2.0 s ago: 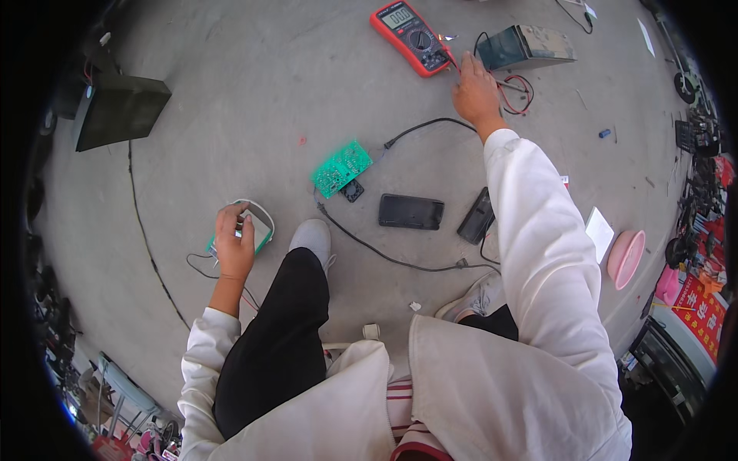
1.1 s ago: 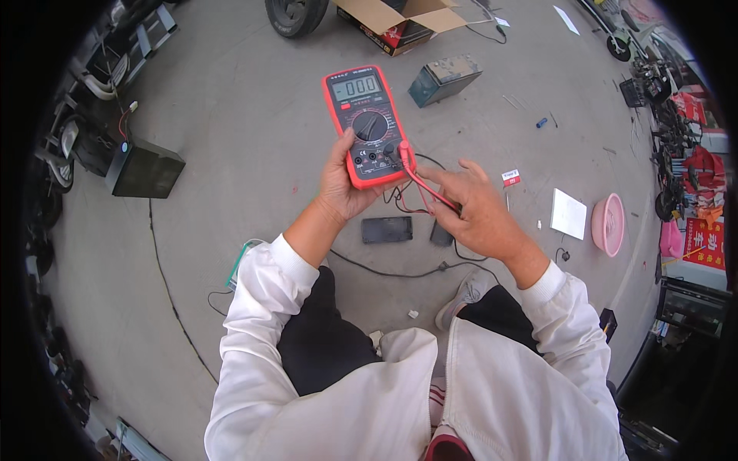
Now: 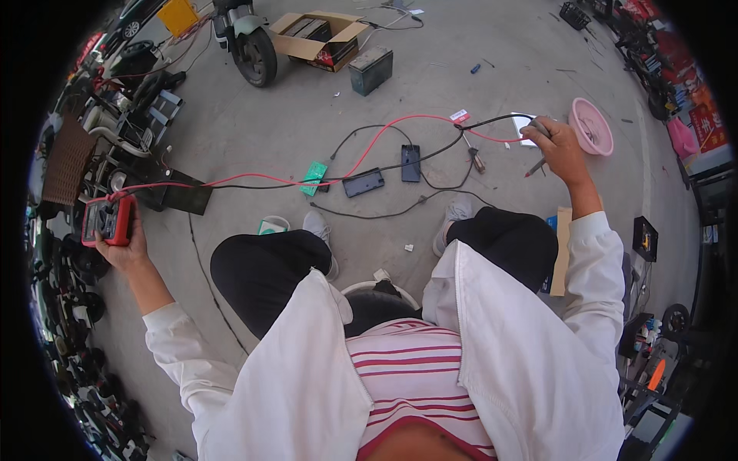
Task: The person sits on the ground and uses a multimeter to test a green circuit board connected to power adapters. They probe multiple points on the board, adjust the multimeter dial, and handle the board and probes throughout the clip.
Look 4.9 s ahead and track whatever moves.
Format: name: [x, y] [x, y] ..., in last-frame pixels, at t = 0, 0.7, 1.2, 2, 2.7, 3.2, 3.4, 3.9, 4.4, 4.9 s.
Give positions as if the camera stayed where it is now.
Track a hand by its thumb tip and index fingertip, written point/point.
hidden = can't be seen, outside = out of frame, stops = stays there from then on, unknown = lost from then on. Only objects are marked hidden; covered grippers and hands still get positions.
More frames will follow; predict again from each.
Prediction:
red digital multimeter: [107, 220] [332, 127] [315, 109] [150, 151] [272, 87] [337, 89] [226, 35] [60, 220] [52, 256] [139, 145]
red test probe with lead: [536, 167] [404, 200] [379, 162] [320, 142] [366, 158] [399, 207] [412, 225] [475, 192] [511, 172] [493, 143]
black test probe with lead: [540, 128] [438, 106] [439, 99] [486, 128] [443, 117] [445, 184] [444, 222] [484, 184] [507, 161] [484, 137]
left hand: [94, 228]/[99, 205] [296, 131]/[360, 124] [283, 120]/[339, 116] [141, 178]/[149, 139] [234, 100]/[303, 88] [303, 84]/[330, 88] [185, 43]/[223, 30] [45, 231]/[59, 205] [38, 265]/[45, 242] [126, 161]/[143, 140]
right hand: [534, 132]/[539, 135] [422, 104]/[400, 123] [425, 96]/[411, 98] [477, 107]/[484, 123] [445, 120]/[443, 118] [386, 246]/[356, 226] [387, 178]/[385, 184] [446, 111]/[442, 112] [488, 106]/[490, 108] [538, 87]/[507, 87]

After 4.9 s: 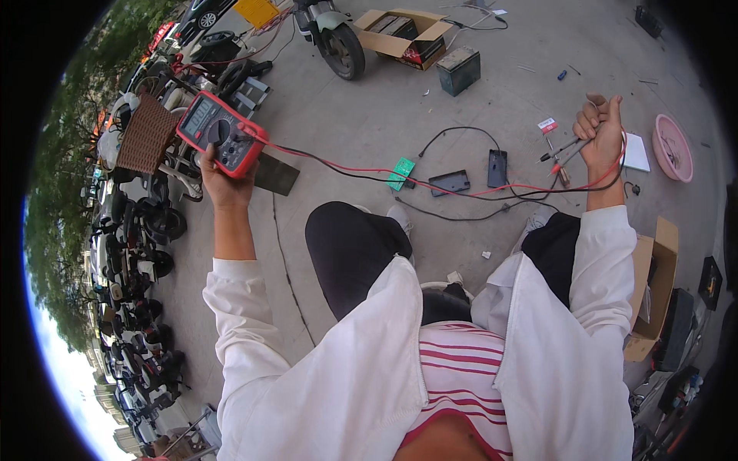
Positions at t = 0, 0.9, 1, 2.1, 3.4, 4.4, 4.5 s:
red digital multimeter: [221, 135] [442, 109] [441, 109] [442, 98] [437, 109] [453, 129] [453, 131]
red test probe with lead: [571, 156] [497, 181] [495, 180] [466, 175] [468, 183] hidden hidden
black test probe with lead: [562, 149] [485, 174] [484, 173] hidden hidden hidden hidden
left hand: [208, 148]/[225, 130] [402, 101]/[424, 104] [405, 102]/[420, 105] [432, 117]/[432, 142] [383, 93]/[417, 102] [423, 107]/[456, 122] [423, 107]/[456, 123]
right hand: [613, 97]/[583, 96] [465, 119]/[452, 128] [464, 119]/[451, 127] [450, 135]/[449, 118] [456, 119]/[445, 127] [458, 143]/[453, 130] [457, 144]/[452, 132]

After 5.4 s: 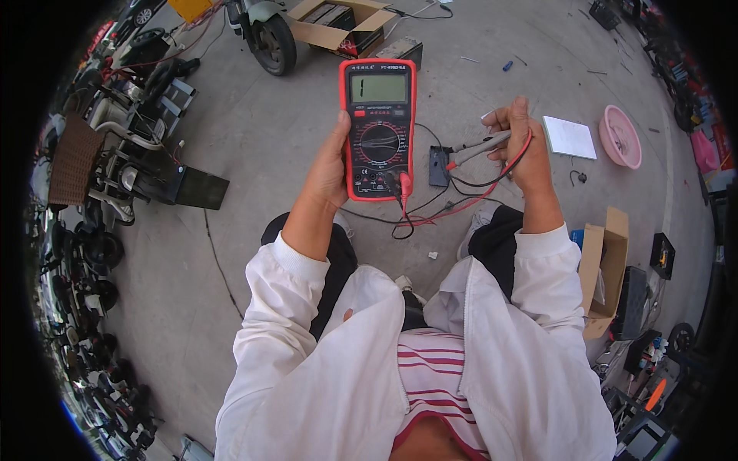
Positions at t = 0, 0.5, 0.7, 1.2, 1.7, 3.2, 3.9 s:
red digital multimeter: [378, 130] [366, 134] [342, 112] [317, 118] [326, 130] stops
red test probe with lead: [475, 153] [504, 161] [486, 146] [492, 131] [488, 133] [352, 140] [347, 166]
black test probe with lead: [475, 144] [498, 137] [483, 127] [495, 117] [493, 117] [503, 166] [494, 152]
black power cord with pronged plug: [429, 129] [429, 129] [429, 129] [429, 129] [429, 129] [423, 145] [424, 134]
left hand: [341, 111]/[379, 115] [337, 114]/[367, 116] [320, 95]/[346, 101] [301, 110]/[312, 112] [315, 127]/[320, 130] [360, 146]/[368, 160] [347, 163]/[354, 175]
right hand: [517, 98]/[490, 124] [544, 103]/[509, 122] [525, 112]/[503, 121] [525, 122]/[516, 119] [515, 115]/[510, 116] [501, 170]/[505, 172] [496, 154]/[499, 155]

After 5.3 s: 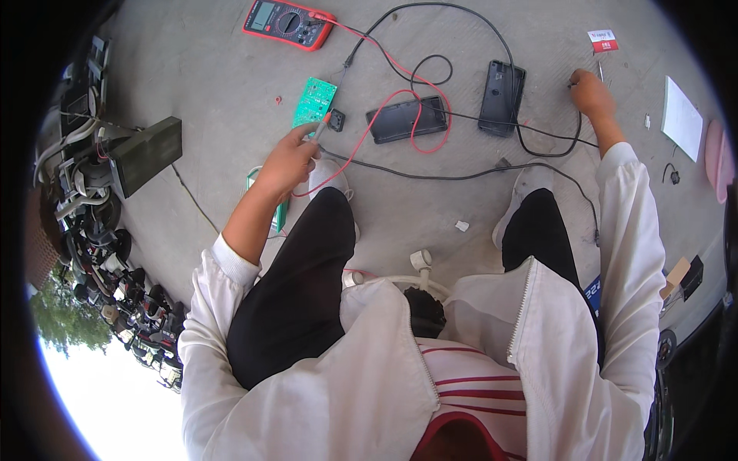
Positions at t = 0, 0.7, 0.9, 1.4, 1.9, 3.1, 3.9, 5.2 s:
red test probe with lead: [319, 129] [319, 112] [320, 110] [322, 111] [325, 109] [320, 105] [321, 102] hidden
left hand: [315, 140]/[318, 127] [317, 119]/[317, 107] [319, 117]/[318, 106] [322, 116]/[321, 106] [323, 115]/[321, 104] [318, 113]/[319, 99] [318, 111]/[317, 97] unknown

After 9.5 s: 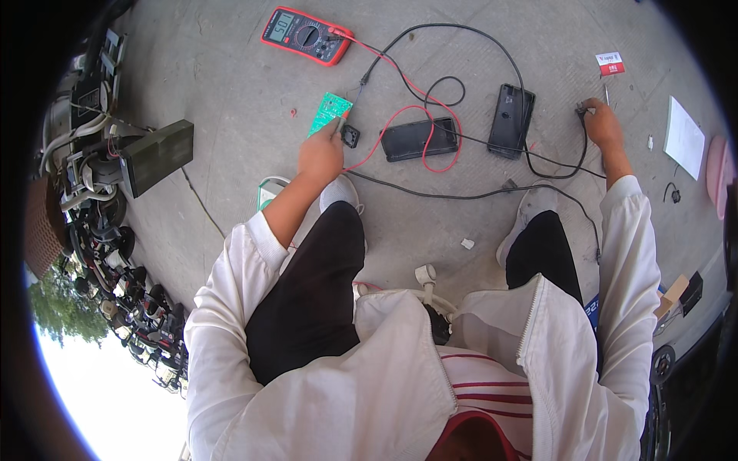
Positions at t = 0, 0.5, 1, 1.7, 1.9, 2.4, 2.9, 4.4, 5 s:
red test probe with lead: [340, 124] [340, 124] [340, 124] [281, 114] [280, 145] [305, 156] [299, 165] [296, 165] [291, 171]
black test probe with lead: [588, 109] [590, 111] [589, 110] [596, 117] [591, 127] [612, 226] [602, 224] [508, 199] [565, 168]
black charger output cable: [460, 197] [460, 197] [460, 197] [460, 197] [460, 197] [460, 197] [460, 197] [421, 218] [442, 261]
left hand: [338, 134]/[337, 118] [336, 133]/[334, 119] [337, 133]/[336, 119] [284, 129]/[285, 118] [282, 157]/[287, 152] [304, 154]/[306, 148] [299, 166]/[302, 157] [296, 169]/[300, 158] [293, 174]/[296, 161]
right hand: [591, 114]/[586, 103] [591, 115]/[586, 104] [591, 114]/[585, 103] [591, 116]/[590, 106] [586, 128]/[586, 117] [613, 221]/[615, 208] [597, 223]/[600, 213] [500, 221]/[502, 219] [557, 175]/[562, 169]

